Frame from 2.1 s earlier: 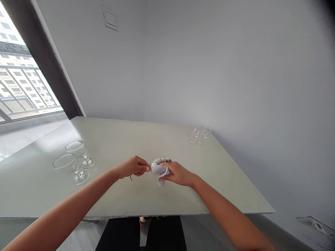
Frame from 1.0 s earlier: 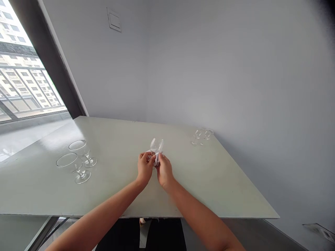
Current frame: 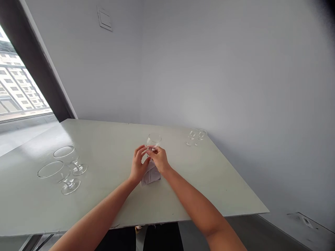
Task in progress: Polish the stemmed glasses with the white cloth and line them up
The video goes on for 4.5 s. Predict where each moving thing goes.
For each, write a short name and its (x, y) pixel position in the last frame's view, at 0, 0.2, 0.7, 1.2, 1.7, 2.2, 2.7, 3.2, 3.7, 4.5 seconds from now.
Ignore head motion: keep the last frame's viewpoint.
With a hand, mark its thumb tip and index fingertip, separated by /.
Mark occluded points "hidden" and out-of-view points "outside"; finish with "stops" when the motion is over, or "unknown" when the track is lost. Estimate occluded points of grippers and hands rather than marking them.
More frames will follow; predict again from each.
white cloth: (151, 174) (154, 174) (153, 175) (151, 172) (145, 167) (155, 165) (148, 175) (154, 179) (154, 174) (154, 163)
clear stemmed glass: (153, 144) (171, 138) (184, 138) stops
clear stemmed glass: (58, 176) (58, 176) (58, 176) (58, 176) (58, 175) (127, 162) (141, 170) (144, 180) (143, 178) (148, 170)
left hand: (149, 157)/(148, 150) (151, 162)/(149, 153) (150, 163)/(149, 156) (103, 180)/(87, 186) (76, 174)/(56, 176) (128, 167)/(121, 158) (140, 169)/(146, 159) (143, 178)/(142, 185) (140, 179)/(138, 185) (146, 172)/(144, 175)
right hand: (148, 149)/(147, 146) (165, 141)/(166, 140) (180, 136)/(182, 135) (160, 158)/(161, 162) (146, 170)/(148, 174) (158, 157)/(159, 164) (147, 175)/(142, 174) (153, 189)/(151, 187) (157, 183)/(150, 185) (163, 151)/(153, 158)

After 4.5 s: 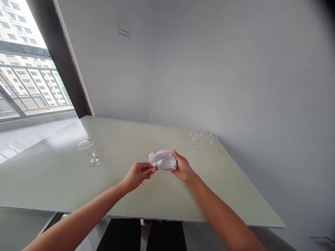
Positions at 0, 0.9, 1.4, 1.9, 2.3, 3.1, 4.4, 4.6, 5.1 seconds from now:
white cloth: (163, 160) (175, 155) (189, 155) (185, 157) (186, 153) (176, 167) (162, 178) (161, 180) (154, 173)
clear stemmed glass: (158, 166) (166, 142) (182, 136) stops
clear stemmed glass: (89, 151) (89, 151) (89, 151) (89, 151) (89, 151) (119, 148) (161, 165) (158, 170) (154, 166)
left hand: (155, 168)/(153, 172) (169, 149)/(165, 142) (184, 142)/(182, 138) (183, 139)/(181, 134) (151, 154)/(152, 149) (121, 153)/(120, 148) (153, 172)/(156, 164) (151, 173)/(150, 173) (147, 172)/(149, 169)
right hand: (173, 150)/(163, 156) (175, 154)/(174, 156) (192, 155)/(189, 156) (189, 157)/(186, 157) (193, 156)/(193, 153) (179, 156)/(179, 159) (166, 169)/(162, 168) (161, 182)/(157, 180) (155, 182)/(150, 173)

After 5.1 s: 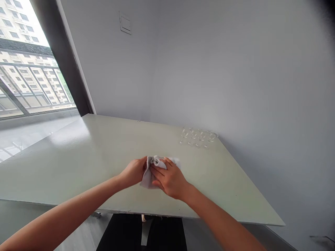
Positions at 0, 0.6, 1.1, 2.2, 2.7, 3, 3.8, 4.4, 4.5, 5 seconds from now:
white cloth: (154, 170) (160, 157) (164, 158) (182, 158) (183, 155) (172, 170) (156, 174) (161, 175) (155, 180) (153, 175)
clear stemmed glass: (155, 164) (161, 148) (159, 148) (174, 134) stops
left hand: (148, 170)/(150, 167) (155, 158)/(155, 152) (166, 153)/(162, 148) (177, 137)/(174, 131) (171, 138)/(169, 137) (170, 158)/(171, 154) (133, 175)/(146, 170) (138, 168)/(139, 170) (138, 162)/(139, 163) (138, 175)/(142, 169)
right hand: (156, 179)/(151, 170) (162, 157)/(157, 154) (167, 154)/(164, 157) (187, 152)/(186, 155) (195, 148)/(184, 151) (178, 165)/(169, 162) (178, 185)/(169, 177) (180, 172)/(174, 170) (181, 169)/(175, 168) (166, 183)/(163, 174)

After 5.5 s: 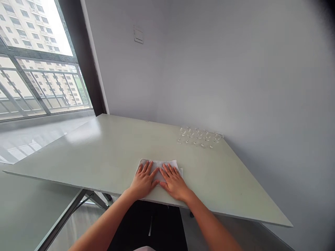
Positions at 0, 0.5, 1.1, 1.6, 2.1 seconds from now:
white cloth: (159, 169) (163, 183) (166, 182) (164, 176) (163, 163)
left hand: (157, 181)/(159, 168) (151, 184)/(153, 173) (144, 181)/(146, 173) (141, 167)/(140, 162) (141, 156)/(145, 151)
right hand: (160, 183)/(160, 169) (172, 185)/(170, 175) (185, 189)/(188, 192) (190, 176)/(188, 181) (185, 162)/(184, 155)

